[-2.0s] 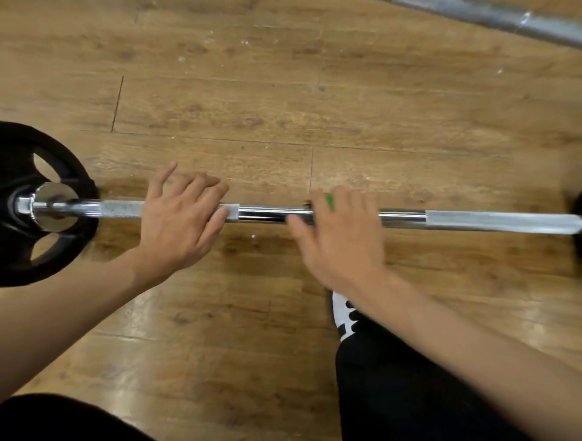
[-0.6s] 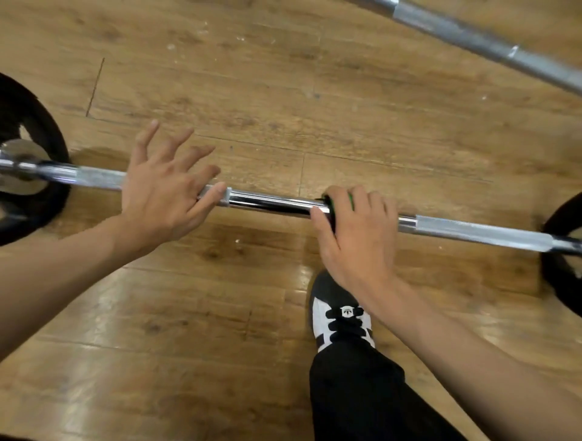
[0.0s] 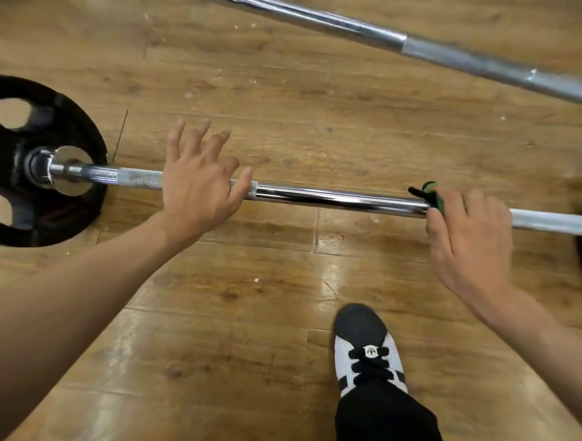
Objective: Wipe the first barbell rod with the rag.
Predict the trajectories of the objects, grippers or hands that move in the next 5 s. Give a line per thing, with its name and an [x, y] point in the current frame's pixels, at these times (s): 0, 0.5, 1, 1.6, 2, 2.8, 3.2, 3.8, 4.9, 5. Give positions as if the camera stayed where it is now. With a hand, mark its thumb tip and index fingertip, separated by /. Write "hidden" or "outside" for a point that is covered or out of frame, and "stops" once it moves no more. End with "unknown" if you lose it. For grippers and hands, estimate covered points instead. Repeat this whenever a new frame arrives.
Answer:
green and black rag: [435, 198] [332, 176] [385, 194] [433, 258] [263, 279] [331, 266] [445, 252] [276, 206] [244, 203] [226, 199]
short chrome barbell with black plates: [350, 201] [352, 183] [346, 201] [342, 257] [345, 300] [342, 271] [339, 249] [344, 226] [263, 218] [259, 217]
left hand: [248, 163]/[229, 166] [247, 146]/[232, 154] [237, 165]/[227, 170] [238, 225]/[232, 199] [232, 270]/[227, 232] [234, 239]/[229, 214] [232, 214]/[232, 188] [200, 222]/[198, 184] [25, 176]/[20, 126] [11, 176]/[10, 124]
right hand: [437, 201]/[445, 193] [317, 182]/[326, 158] [362, 185]/[374, 193] [425, 264]/[436, 246] [236, 310]/[258, 264] [302, 276]/[314, 244] [410, 250]/[432, 244] [242, 238]/[266, 196] [197, 210]/[241, 194] [179, 202]/[220, 192]

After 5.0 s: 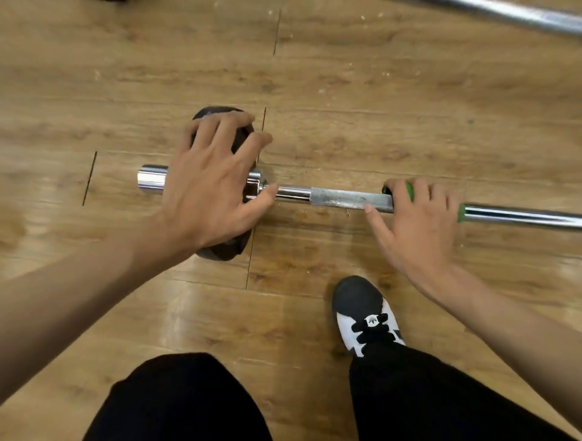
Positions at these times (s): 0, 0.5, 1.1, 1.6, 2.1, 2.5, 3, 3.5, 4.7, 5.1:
green and black rag: [416, 196] [305, 189] [322, 193] [420, 193] [286, 170] [401, 224] [308, 247] [492, 242] [311, 150] [411, 188]
short chrome barbell with black plates: [518, 216] [482, 206] [486, 215] [537, 204] [512, 201] [488, 238] [535, 288] [545, 273] [538, 193] [527, 208]
left hand: [271, 180]/[255, 133] [250, 172]/[227, 120] [246, 187]/[223, 133] [259, 144]/[240, 89] [257, 148]/[235, 98] [242, 257]/[216, 184] [248, 257]/[229, 204] [247, 227]/[226, 172] [273, 105]/[245, 49] [263, 177]/[226, 109]
right hand: [372, 200]/[396, 189] [251, 198]/[279, 174] [290, 199]/[317, 182] [405, 192]/[425, 184] [255, 185]/[281, 161] [388, 229]/[408, 213] [282, 261]/[298, 240] [469, 232]/[473, 239] [268, 148]/[291, 122] [396, 196]/[414, 179]

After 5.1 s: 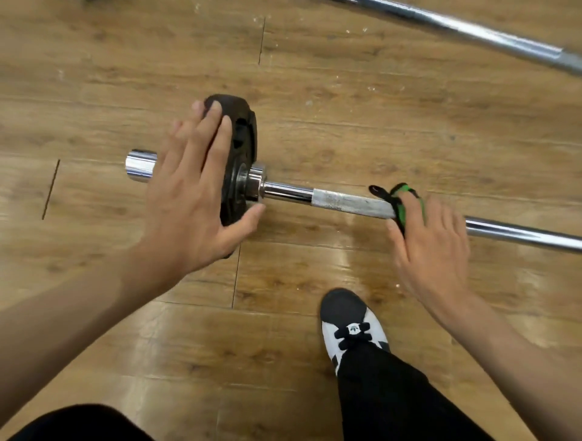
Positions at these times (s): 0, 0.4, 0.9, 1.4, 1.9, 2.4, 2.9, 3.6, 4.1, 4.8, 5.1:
green and black rag: [406, 206] [299, 242] [454, 295] [354, 238] [300, 186] [435, 228] [270, 235] [252, 201] [256, 149] [265, 100] [261, 152]
short chrome barbell with black plates: [527, 235] [514, 300] [561, 348] [549, 295] [520, 241] [522, 253] [469, 288] [465, 257] [469, 196] [481, 154] [471, 193]
left hand: [258, 194]/[218, 120] [221, 264]/[196, 195] [233, 328]/[220, 257] [236, 223]/[217, 150] [254, 154]/[226, 89] [243, 226]/[212, 149] [227, 273]/[185, 195] [226, 169]/[206, 111] [229, 122]/[203, 71] [268, 90]/[242, 48] [214, 129]/[190, 122]
right hand: [392, 214]/[407, 196] [242, 253]/[268, 234] [446, 293]/[455, 285] [338, 259]/[344, 218] [258, 193]/[283, 169] [424, 228]/[441, 222] [251, 245]/[264, 212] [217, 219]/[233, 178] [237, 170]/[246, 137] [251, 133]/[257, 108] [254, 136]/[252, 154]

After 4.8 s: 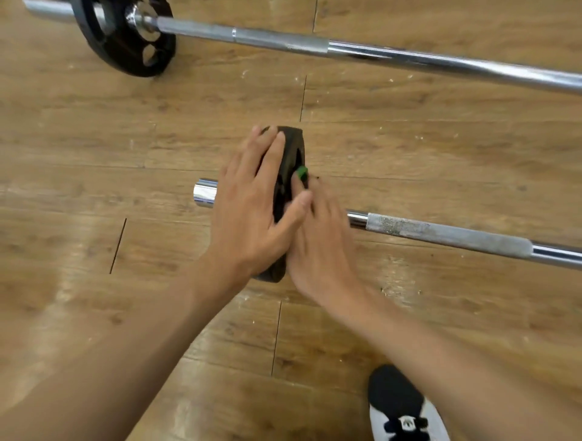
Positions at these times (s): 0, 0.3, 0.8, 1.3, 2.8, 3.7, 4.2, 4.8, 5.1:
green and black rag: [303, 178] [299, 233] [291, 337] [277, 366] [223, 398] [195, 338] [214, 308] [190, 284] [206, 269]
short chrome barbell with black plates: [568, 256] [558, 308] outside outside outside outside outside [293, 315] [289, 319]
left hand: [305, 185]/[279, 139] [251, 239]/[229, 219] [261, 396]/[248, 315] outside/[203, 350] [217, 415]/[212, 353] [182, 339]/[180, 319] [202, 310]/[193, 286] [186, 293]/[195, 271] [193, 276]/[204, 256]
right hand: [289, 213]/[295, 183] [292, 219]/[291, 226] [293, 343]/[291, 334] [255, 390]/[277, 320] outside/[237, 354] [216, 344]/[238, 289] [223, 301]/[239, 251] [240, 240]/[253, 208] [238, 239]/[249, 203]

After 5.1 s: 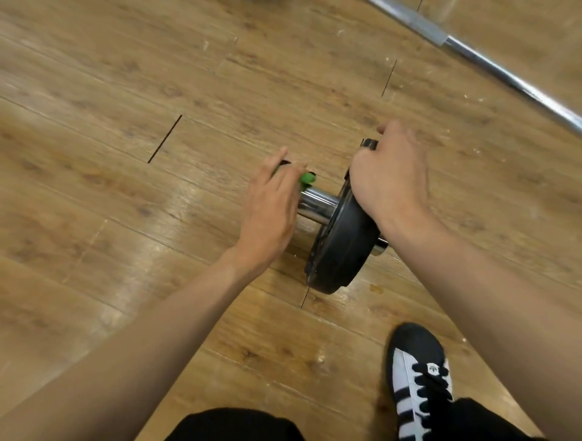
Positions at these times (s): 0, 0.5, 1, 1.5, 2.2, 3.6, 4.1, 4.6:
green and black rag: [302, 179] [296, 227] [294, 234] [299, 240] [272, 177] [285, 272] [273, 258] [293, 238]
short chrome barbell with black plates: [379, 244] [381, 241] [378, 245] [574, 319] [565, 322] [559, 337] [569, 339] [562, 333]
left hand: [292, 180]/[300, 168] [333, 175]/[313, 192] [333, 178]/[310, 198] [333, 175]/[316, 189] [327, 191]/[308, 202] [319, 226]/[306, 232] [311, 214]/[295, 225] [284, 230]/[295, 227]
right hand: [373, 153]/[382, 129] [377, 151]/[382, 131] [378, 155]/[381, 137] [376, 157]/[380, 141] [366, 164]/[371, 149] [334, 257]/[344, 221] [337, 251]/[348, 215] [341, 244]/[349, 207]

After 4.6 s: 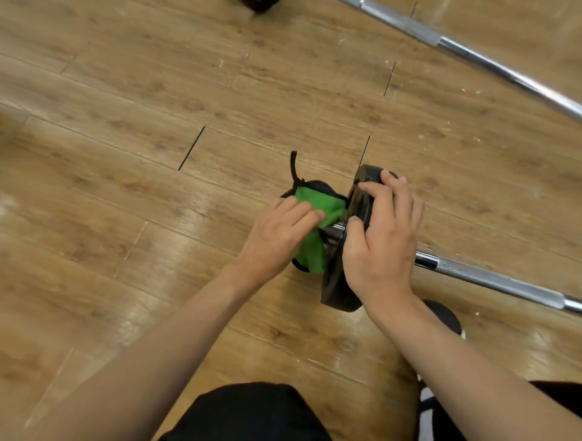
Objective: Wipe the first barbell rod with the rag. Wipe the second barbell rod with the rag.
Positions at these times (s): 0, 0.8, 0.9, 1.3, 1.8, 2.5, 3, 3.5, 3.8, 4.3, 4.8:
green and black rag: [315, 223] [242, 254] hidden hidden hidden hidden hidden hidden hidden hidden hidden
short chrome barbell with black plates: [571, 304] outside outside outside outside outside outside outside outside outside hidden
left hand: [307, 216]/[315, 213] [318, 316]/[214, 224] unknown
right hand: [358, 220]/[363, 190] outside unknown

